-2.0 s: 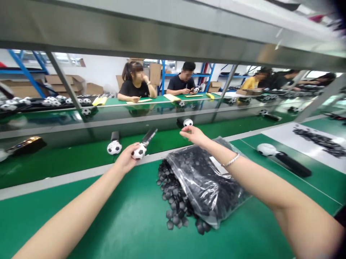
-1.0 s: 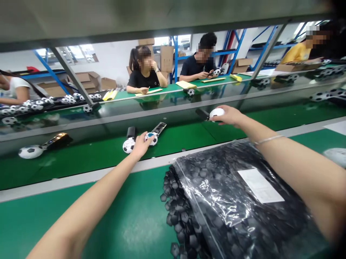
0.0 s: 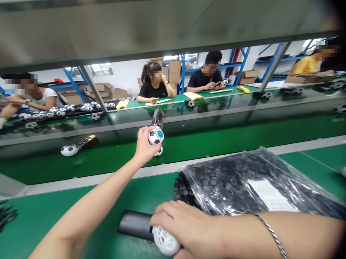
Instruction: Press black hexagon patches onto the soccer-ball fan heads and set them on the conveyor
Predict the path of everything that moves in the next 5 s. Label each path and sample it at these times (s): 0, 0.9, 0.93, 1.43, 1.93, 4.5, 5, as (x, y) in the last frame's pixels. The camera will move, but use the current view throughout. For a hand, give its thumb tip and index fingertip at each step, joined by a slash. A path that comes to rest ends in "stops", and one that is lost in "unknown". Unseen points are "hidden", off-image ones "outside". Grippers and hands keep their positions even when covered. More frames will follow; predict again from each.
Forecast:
soccer-ball fan with black handle: (157, 132) (138, 143) (139, 143) (176, 154) stops
soccer-ball fan with black handle: (154, 233) (153, 227) (153, 227) (166, 221) (157, 212) (146, 236) (146, 236)
soccer-ball fan with shiny gold handle: (76, 147) (76, 147) (76, 147) (76, 147) (76, 147) (130, 139) (98, 159)
left hand: (159, 144)/(155, 129) (144, 151)/(133, 143) (143, 151)/(133, 144) (155, 229)/(158, 192) (145, 256)/(154, 212) (133, 144)/(121, 136) (102, 167)/(92, 156)
right hand: outside/(150, 228) (218, 151)/(222, 150) (218, 150)/(222, 149) (215, 146)/(214, 146) outside unknown

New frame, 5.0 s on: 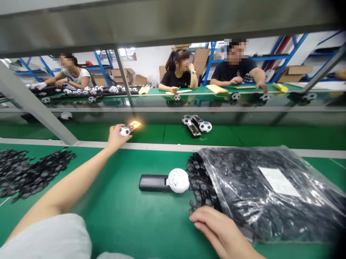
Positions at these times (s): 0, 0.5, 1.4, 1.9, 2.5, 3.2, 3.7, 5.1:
soccer-ball fan with black handle: (167, 181) (167, 181) (163, 190) (162, 188) (162, 185) (164, 186) (160, 185) (161, 186)
soccer-ball fan with shiny gold handle: (128, 129) (105, 150) (99, 154) stops
left hand: (131, 136)/(125, 126) (118, 163)/(109, 147) (147, 199)/(155, 189) (160, 197)/(166, 172) (160, 196)/(165, 171) (168, 200)/(171, 176) (156, 186)/(172, 172) (172, 204)/(173, 176)
right hand: (199, 224)/(190, 223) (204, 203)/(198, 197) (166, 212)/(161, 211) (177, 194)/(177, 192) (175, 199)/(174, 198) (169, 196)/(174, 188) (189, 185)/(190, 184) (173, 197)/(170, 197)

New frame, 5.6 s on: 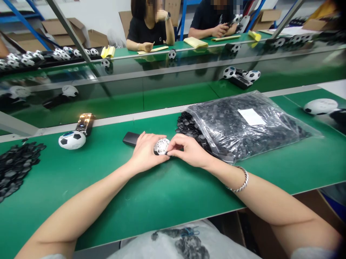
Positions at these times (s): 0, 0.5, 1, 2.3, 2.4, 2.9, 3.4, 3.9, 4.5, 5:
soccer-ball fan with black handle: (157, 146) (165, 151) (169, 149) (161, 152) (161, 152) (152, 147) (155, 151) (152, 156) (150, 155) (148, 155)
left hand: (169, 156)/(167, 138) (168, 156)/(166, 138) (168, 160)/(168, 138) (167, 160)/(171, 147) (169, 160)/(168, 143) (156, 158)/(163, 140) (160, 163)/(164, 144) (156, 162)/(160, 142) (158, 161)/(159, 143) (162, 160)/(159, 143)
right hand: (168, 153)/(170, 152) (168, 153)/(170, 146) (180, 148)/(181, 150) (168, 149)/(172, 150) (177, 136)/(178, 136) (187, 135)/(182, 137) (172, 148)/(167, 146) (168, 152)/(165, 152) (167, 154)/(164, 154) (162, 157)/(163, 156)

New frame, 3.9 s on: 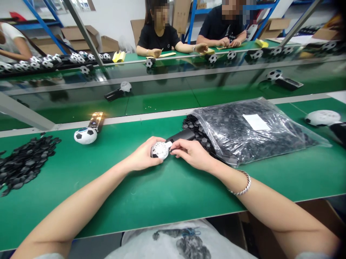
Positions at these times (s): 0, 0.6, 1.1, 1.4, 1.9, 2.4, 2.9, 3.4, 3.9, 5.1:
soccer-ball fan with black handle: (165, 147) (164, 146) (161, 146) (160, 145) (156, 96) (179, 79) (200, 80) stops
soccer-ball fan with black handle: (121, 89) (121, 89) (121, 89) (121, 89) (121, 89) (146, 83) (156, 107) (162, 138) (162, 137) (165, 139)
left hand: (162, 160)/(166, 142) (163, 160)/(165, 142) (167, 158)/(165, 143) (166, 158)/(167, 144) (144, 94)/(150, 104) (142, 94)/(137, 93) (139, 119)/(143, 108) (147, 153)/(150, 139) (150, 148)/(150, 145) (170, 150)/(168, 131)
right hand: (173, 152)/(170, 151) (172, 153)/(170, 153) (168, 155)/(169, 155) (166, 155)/(172, 153) (173, 116)/(170, 105) (179, 95)/(187, 92) (192, 141)/(190, 141) (188, 143)/(186, 141) (191, 141)/(189, 141) (172, 147)/(175, 143)

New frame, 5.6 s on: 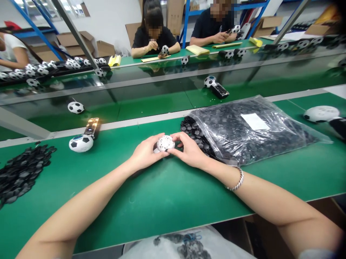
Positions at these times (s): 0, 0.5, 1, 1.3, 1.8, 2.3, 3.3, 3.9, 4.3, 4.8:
left hand: (169, 153)/(165, 135) (154, 150)/(168, 136) (153, 150)/(170, 138) (154, 150)/(170, 138) (167, 158)/(169, 136) (174, 162)/(173, 139) (173, 162)/(169, 140) (166, 165)/(174, 144) (166, 165)/(174, 146) (172, 162)/(174, 148)
right hand: (170, 151)/(172, 143) (182, 152)/(182, 153) (182, 155)/(177, 155) (181, 149)/(176, 149) (178, 150)/(175, 145) (174, 157)/(169, 159) (182, 150)/(181, 147) (179, 153)/(177, 152) (177, 156)/(175, 157) (171, 159)/(175, 156)

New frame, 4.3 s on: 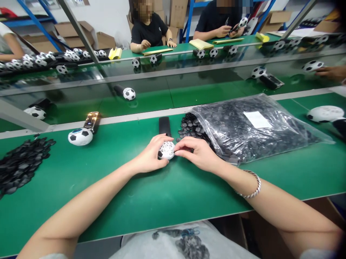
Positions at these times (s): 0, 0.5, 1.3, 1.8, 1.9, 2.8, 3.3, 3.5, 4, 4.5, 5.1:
soccer-ball fan with shiny gold handle: (84, 132) (84, 132) (84, 132) (84, 132) (84, 132) (84, 132) (84, 132) (84, 132) (84, 132) (78, 129) (152, 136)
soccer-ball fan with black handle: (166, 145) (167, 144) (165, 143) (164, 142) (164, 144) (165, 145) (166, 144) (163, 144) (143, 103) (149, 103) (149, 103)
left hand: (166, 160)/(174, 141) (171, 158)/(174, 144) (160, 158)/(165, 139) (160, 157)/(164, 138) (159, 158)/(165, 139) (167, 157)/(166, 141) (166, 153)/(167, 142) (165, 154)/(167, 142) (148, 109)/(141, 99) (85, 135)/(68, 127) (160, 143)/(157, 127)
right hand: (176, 152)/(175, 152) (171, 155)/(175, 152) (183, 141)/(181, 141) (184, 145)/(185, 147) (182, 145)/(183, 147) (170, 152)/(169, 153) (167, 151)/(168, 151) (167, 150)/(172, 152) (178, 146)/(177, 140) (189, 141)/(188, 144) (182, 142)/(180, 145)

